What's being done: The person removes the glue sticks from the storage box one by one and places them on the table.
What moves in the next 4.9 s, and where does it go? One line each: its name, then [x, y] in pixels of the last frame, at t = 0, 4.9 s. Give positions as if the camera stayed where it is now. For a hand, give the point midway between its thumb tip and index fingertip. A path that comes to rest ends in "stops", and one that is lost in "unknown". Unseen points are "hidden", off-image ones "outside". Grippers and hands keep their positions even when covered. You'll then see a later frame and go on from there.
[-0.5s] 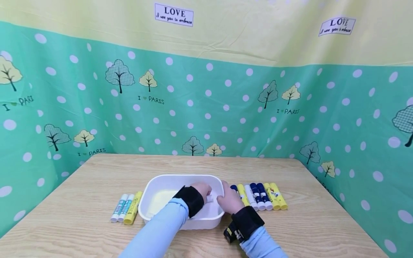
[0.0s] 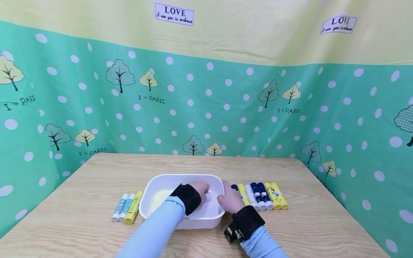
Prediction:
left hand: [201, 199] [165, 208]

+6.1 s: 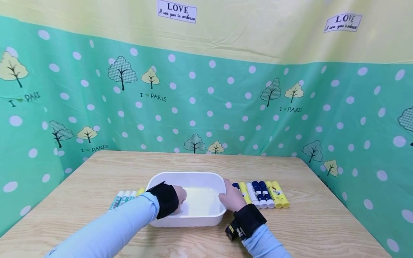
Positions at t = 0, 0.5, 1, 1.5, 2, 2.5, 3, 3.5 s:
left hand: [171, 209] [176, 206] [172, 202] [178, 204] [183, 201] [182, 200] [175, 193] unknown

